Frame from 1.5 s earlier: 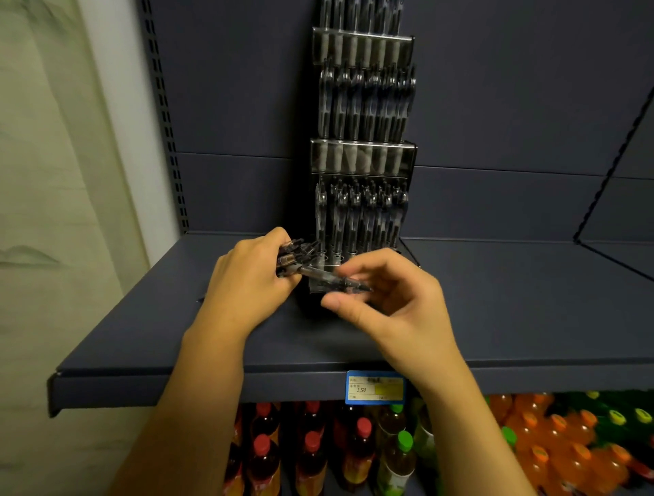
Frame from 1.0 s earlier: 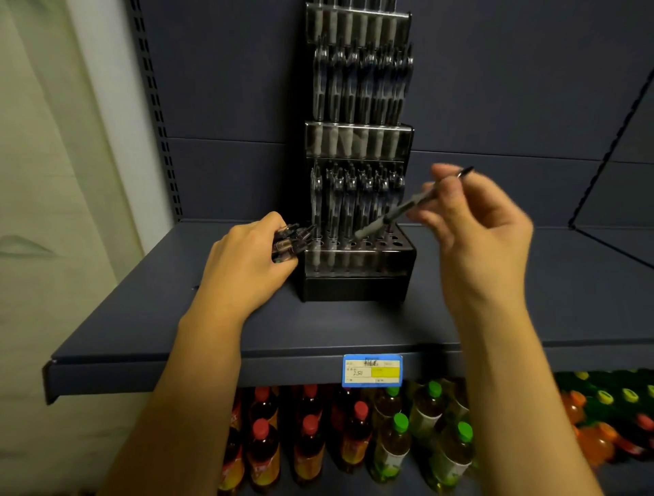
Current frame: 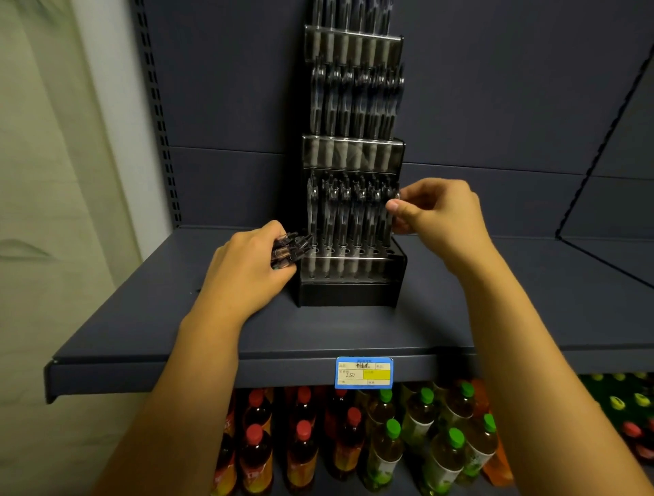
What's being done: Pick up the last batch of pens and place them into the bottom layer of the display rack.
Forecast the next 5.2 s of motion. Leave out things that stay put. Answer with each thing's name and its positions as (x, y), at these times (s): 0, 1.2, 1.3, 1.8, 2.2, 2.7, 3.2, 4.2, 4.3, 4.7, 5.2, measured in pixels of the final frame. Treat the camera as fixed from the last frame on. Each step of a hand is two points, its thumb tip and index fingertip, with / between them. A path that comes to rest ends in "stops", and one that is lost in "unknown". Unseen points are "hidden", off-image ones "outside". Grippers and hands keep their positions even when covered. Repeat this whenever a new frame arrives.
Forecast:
bunch of black pens: (288, 250) (321, 241) (318, 240) (272, 240) (268, 233) (263, 242) (262, 245) (276, 254) (271, 252) (284, 245) (265, 248)
black gel pen: hidden hidden hidden (317, 209) (339, 184) (322, 204) (313, 226) hidden hidden hidden hidden
black gel pen: hidden hidden hidden hidden hidden hidden hidden hidden (283, 242) (297, 237) (360, 192)
left hand: (289, 260)/(283, 252) (327, 261)/(319, 249) (322, 263)/(315, 250) (283, 260)/(270, 258) (267, 254)/(260, 251) (277, 254)/(256, 241) (259, 258)/(253, 254) (282, 274)/(270, 267) (281, 269)/(270, 266) (288, 263)/(280, 265) (263, 263)/(255, 264)
right hand: (389, 203)/(397, 203) (362, 226)/(349, 221) (364, 220)/(353, 217) (349, 192)/(335, 164) (351, 140)/(370, 146) (313, 172)/(340, 173) (296, 215)/(320, 221) (293, 244)/(303, 246) (306, 232)/(319, 237) (320, 239)/(313, 227) (374, 150)/(381, 155)

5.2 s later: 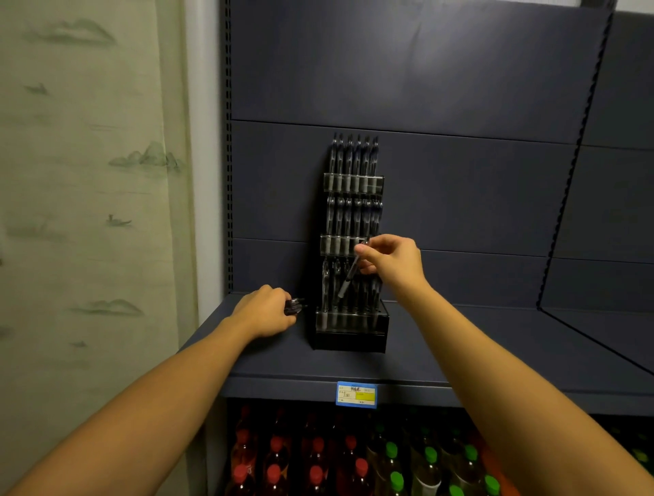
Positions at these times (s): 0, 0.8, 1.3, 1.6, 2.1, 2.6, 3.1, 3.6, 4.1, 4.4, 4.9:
bunch of black pens: (293, 306) (292, 313) (294, 311) (298, 310) (305, 317) (304, 315) (297, 313) (298, 316) (293, 318) (296, 316) (298, 314)
black gel pen: (352, 271) (336, 281) (336, 294) hidden hidden hidden hidden hidden hidden hidden hidden
black gel pen: hidden hidden hidden hidden hidden (314, 308) (363, 274) (353, 274) (353, 274) (353, 280) (347, 297)
left hand: (291, 316)/(286, 316) (289, 322)/(283, 321) (293, 321)/(287, 320) (297, 322)/(293, 322) (307, 329)/(298, 329) (304, 325)/(299, 326) (298, 322)/(290, 324) (297, 326)/(289, 328) (294, 326)/(283, 329) (295, 324)/(287, 328) (302, 324)/(294, 327)
right hand: (358, 248)/(364, 249) (332, 259)/(343, 266) (326, 281)/(342, 292) (320, 301)/(346, 299) (313, 308)/(318, 309) (328, 303)/(335, 306) (370, 250)/(369, 244) (357, 257)/(360, 247) (359, 254)/(364, 244) (357, 260)/(362, 251) (346, 287)/(355, 275)

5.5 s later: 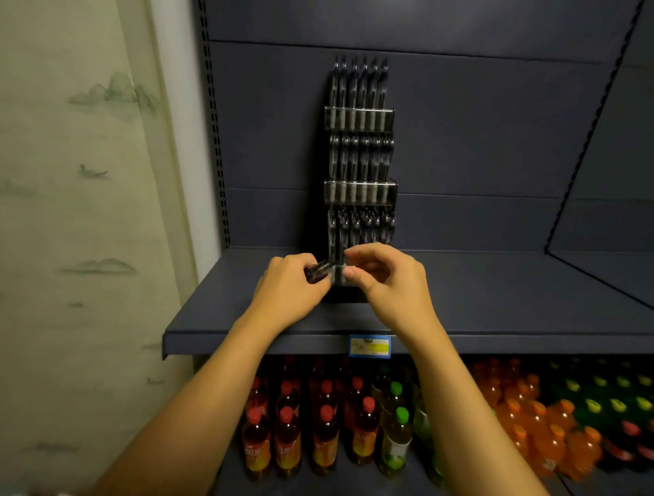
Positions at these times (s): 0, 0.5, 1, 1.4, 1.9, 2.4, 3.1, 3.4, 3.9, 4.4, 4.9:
bunch of black pens: (318, 272) (338, 280) (350, 274) (334, 274) (325, 264) (326, 261) (323, 261) (324, 260) (333, 261) hidden hidden
black gel pen: hidden hidden hidden (359, 258) (399, 227) (374, 223) (367, 250) hidden hidden hidden hidden
left hand: (329, 274)/(314, 287) (345, 286)/(342, 290) (365, 276)/(350, 282) (341, 274)/(331, 280) (341, 264)/(320, 274) (339, 264)/(322, 270) (337, 265)/(322, 272) (340, 267)/(325, 271) (340, 266)/(330, 270) (337, 260)/(329, 266) (342, 257)/(328, 267)
right hand: (346, 269)/(346, 255) (348, 285)/(351, 269) (360, 277)/(363, 263) (370, 260)/(369, 250) (413, 219)/(411, 210) (377, 208)/(382, 202) (362, 235)/(371, 235) (354, 254)/(366, 251) (350, 251)/(354, 251) (351, 242)/(357, 251) (367, 225)/(358, 228)

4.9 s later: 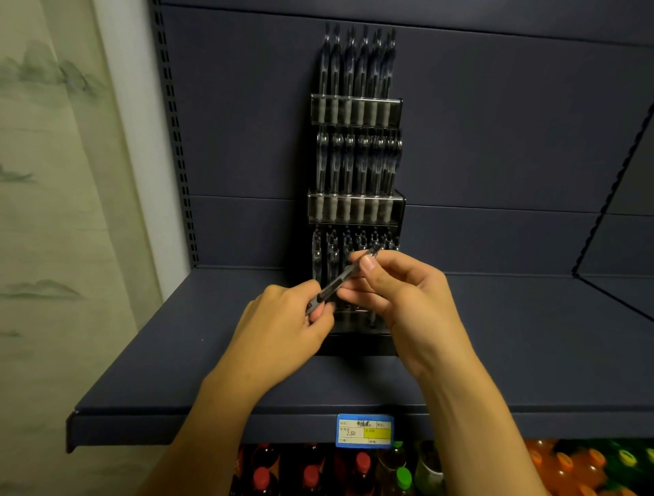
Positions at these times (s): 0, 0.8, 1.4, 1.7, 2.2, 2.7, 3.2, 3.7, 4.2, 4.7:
black gel pen: (342, 278) (406, 243) (393, 251) (397, 254) (383, 278) (382, 279) hidden hidden hidden hidden
black gel pen: hidden hidden hidden hidden hidden hidden (256, 276) (298, 327) (385, 277) (412, 246)
left hand: (329, 302)/(309, 318) (330, 304)/(307, 322) (325, 303)/(303, 321) (326, 304)/(303, 322) (326, 305)/(304, 322) (329, 295)/(300, 313) (250, 211)/(214, 248) (281, 221)/(250, 255) (283, 265)/(267, 279) (285, 264)/(269, 265)
right hand: (365, 263)/(352, 265) (426, 215)/(419, 206) (404, 224)/(401, 219) (407, 225)/(405, 225) (383, 265)/(385, 265) (380, 267)/(389, 276) (281, 307)/(288, 288) (280, 322)/(284, 307) (382, 271)/(377, 259) (410, 233)/(418, 230)

